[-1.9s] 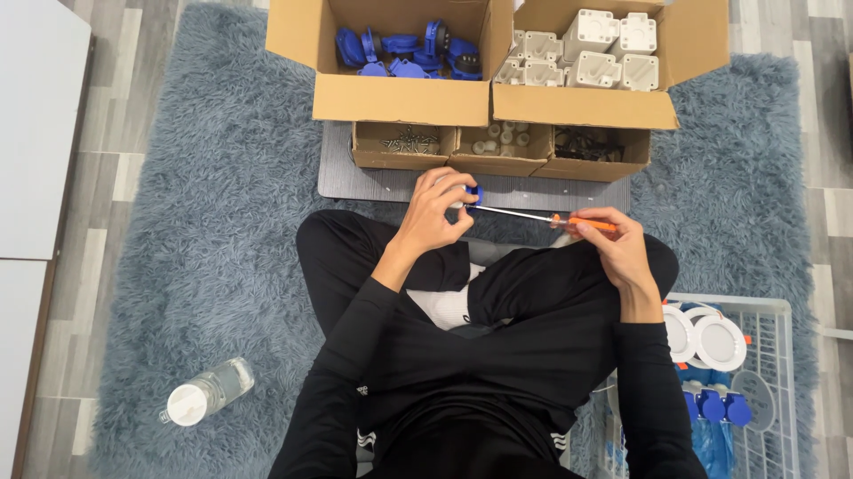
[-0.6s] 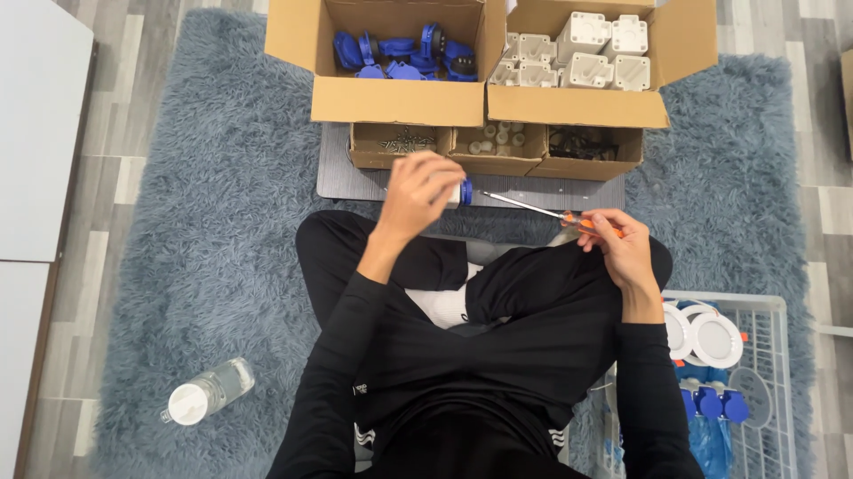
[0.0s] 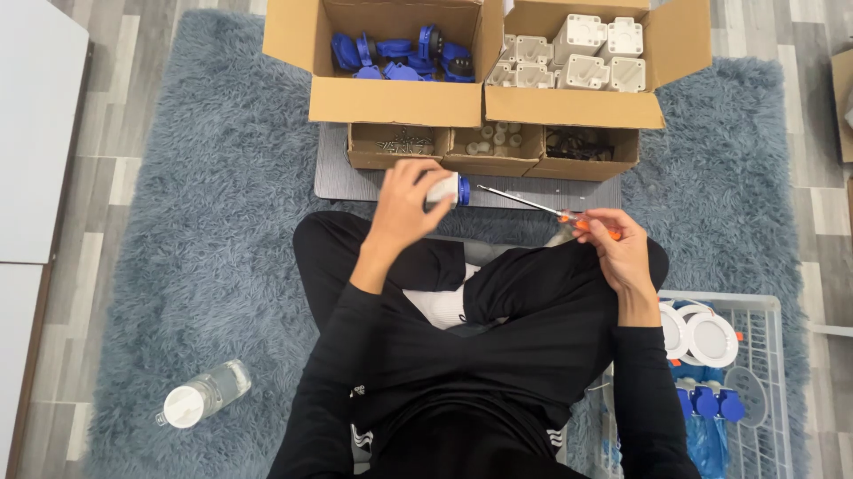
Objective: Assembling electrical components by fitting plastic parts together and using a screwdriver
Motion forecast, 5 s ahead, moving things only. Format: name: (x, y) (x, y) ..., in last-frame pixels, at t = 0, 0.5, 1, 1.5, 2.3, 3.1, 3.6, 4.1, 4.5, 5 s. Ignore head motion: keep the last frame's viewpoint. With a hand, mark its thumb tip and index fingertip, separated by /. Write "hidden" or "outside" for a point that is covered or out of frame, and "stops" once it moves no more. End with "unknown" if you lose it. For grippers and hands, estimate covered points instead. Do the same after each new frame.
orange-handled screwdriver: (557, 213) (556, 214) (553, 218) (549, 217) (544, 214) (548, 217) (544, 220) (539, 221) (540, 218) (546, 223)
left hand: (451, 196)/(451, 177) (461, 208)/(463, 173) (461, 212)/(468, 197) (473, 208)/(469, 201) (467, 203)/(463, 195) (460, 203)/(464, 194) (459, 204)/(466, 197) (460, 207)/(468, 199) (463, 204)/(464, 199) (453, 188)/(454, 186)
right hand: (592, 220)/(589, 210) (605, 215)/(596, 207) (602, 214)/(594, 211) (594, 213)/(587, 208) (589, 211)/(583, 206) (580, 221)/(583, 211) (573, 218)/(572, 209) (568, 213)/(563, 210) (572, 221)/(572, 213) (578, 225)/(578, 217)

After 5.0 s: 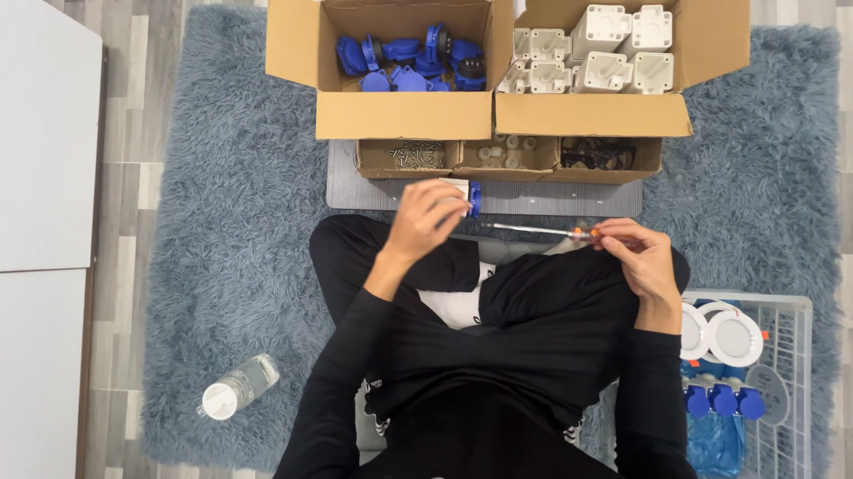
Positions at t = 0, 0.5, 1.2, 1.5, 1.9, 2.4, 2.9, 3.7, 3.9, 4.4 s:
orange-handled screwdriver: (565, 233) (543, 307) (527, 334) (520, 337) (520, 337) (520, 337) (520, 337) (520, 337) (512, 336) (510, 346)
white plastic socket housing: (456, 196) (456, 196) (473, 200) (482, 212) (488, 215) (492, 201) stops
blue socket with flip lid and black back: (475, 200) (475, 200) (481, 198) (487, 209) (482, 208) (517, 233) (520, 231) (484, 216) (481, 213) (466, 219)
left hand: (464, 207)/(466, 206) (418, 166)/(423, 160) (462, 219)/(490, 204) (469, 226)/(501, 204) (475, 227)/(498, 205) (520, 252)/(533, 229) (528, 252)/(525, 227) (500, 235)/(480, 197) (481, 223)/(482, 189) (442, 210)/(472, 198)
right hand: (600, 237)/(600, 229) (558, 307)/(553, 303) (544, 330)/(532, 321) (552, 304)/(542, 295) (552, 274)/(542, 265) (547, 222)/(543, 203) (576, 210)/(567, 211) (549, 311)/(548, 303) (524, 340)/(525, 331) (520, 355)/(517, 337)

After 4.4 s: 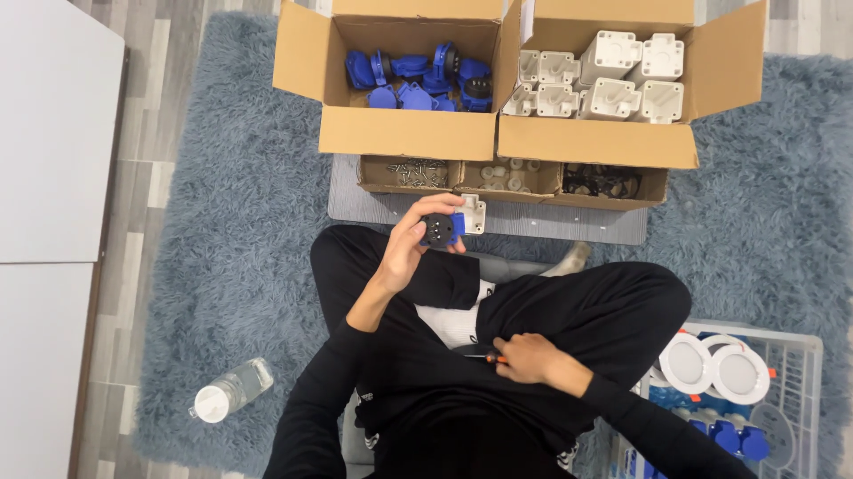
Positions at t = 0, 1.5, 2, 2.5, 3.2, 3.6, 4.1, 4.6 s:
orange-handled screwdriver: (493, 357) (523, 278) (516, 282) (515, 281) (505, 289) (500, 291) (494, 294) (500, 283)
blue socket with flip lid and black back: (443, 229) (425, 234) (438, 245) (421, 233) (421, 235) (414, 236) (409, 231) (419, 226)
left hand: (417, 219)/(450, 208) (450, 220)/(445, 225) (461, 234)/(454, 243) (445, 218)/(440, 227) (445, 218)/(437, 233) (439, 218)/(434, 234) (435, 213)/(426, 227) (442, 210)/(433, 226)
right hand: (501, 367)/(502, 348) (534, 292)/(536, 277) (531, 296)/(520, 288) (526, 296)/(523, 281) (517, 304)/(508, 292) (518, 297)/(499, 296) (517, 302)/(497, 304) (505, 299)/(506, 278)

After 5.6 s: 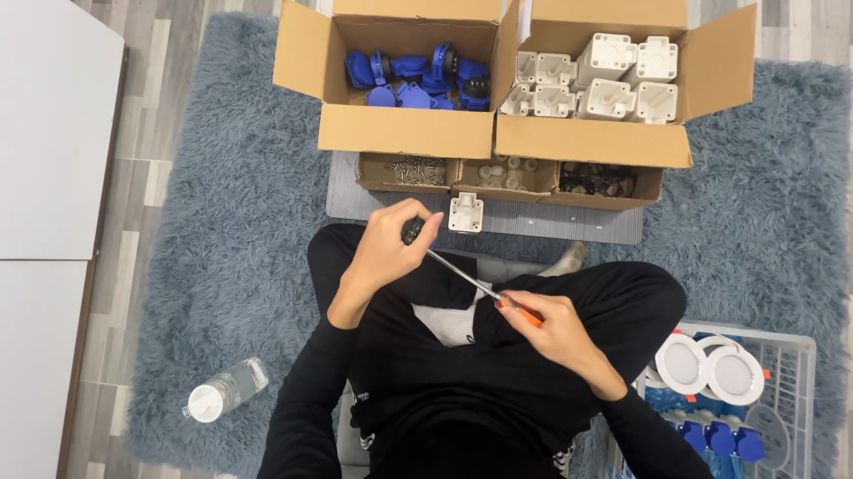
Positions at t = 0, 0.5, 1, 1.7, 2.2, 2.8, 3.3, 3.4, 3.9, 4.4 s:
orange-handled screwdriver: (493, 295) (484, 300) (508, 321) (523, 350) stops
blue socket with flip lid and black back: (414, 232) (411, 233) (393, 236) (455, 265) (477, 280) (478, 296) (475, 296) (474, 294) (470, 269) (473, 274)
left hand: (440, 216)/(431, 232) (430, 213)/(424, 237) (418, 226)/(409, 229) (468, 266)/(471, 251) (475, 260)/(499, 270) (462, 263)/(486, 301) (466, 265)/(490, 279) (466, 265)/(494, 277) (475, 281)/(479, 246) (483, 296)/(481, 255)
right hand: (504, 312)/(500, 295) (499, 310)/(485, 309) (521, 332)/(516, 324) (496, 308)/(495, 294) (472, 292)/(480, 255) (517, 289)/(494, 286) (459, 316)/(477, 273) (459, 307)/(477, 269) (474, 291)/(491, 253) (479, 285)/(484, 252)

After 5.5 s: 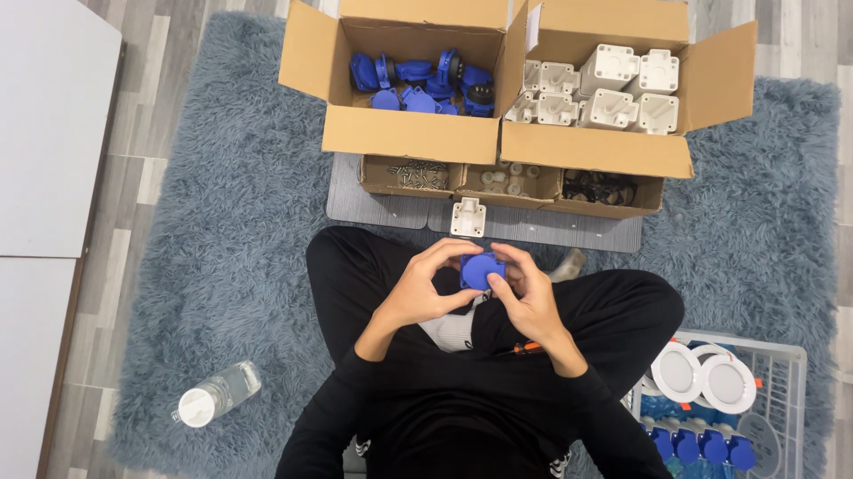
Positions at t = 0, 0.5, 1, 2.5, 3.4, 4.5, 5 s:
left hand: (480, 294)/(480, 250) (476, 277)/(480, 246) (482, 291)/(482, 259) (481, 295)/(479, 251) (478, 294)/(480, 256) (481, 291)/(480, 250) (479, 286)/(479, 249)

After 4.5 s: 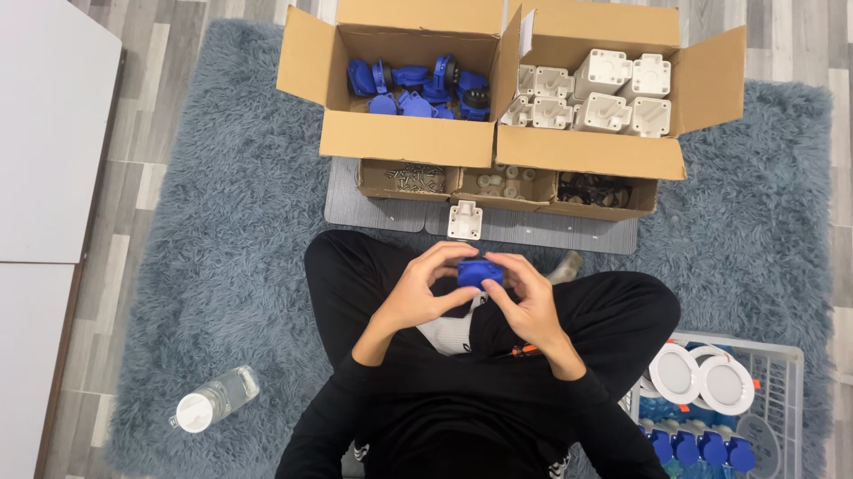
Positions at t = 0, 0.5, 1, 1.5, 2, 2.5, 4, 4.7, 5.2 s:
blue socket with flip lid and black back: (480, 274) (478, 268) (472, 269) (475, 268) (475, 272) (472, 271) (471, 273) (470, 274) (407, 120)
left hand: (479, 293)/(477, 253) (477, 288)/(476, 251) (478, 292)/(480, 251) (479, 290)/(478, 249) (481, 295)/(480, 250) (477, 288)/(477, 252) (477, 289)/(472, 246) (476, 294)/(478, 264) (416, 137)/(397, 106)

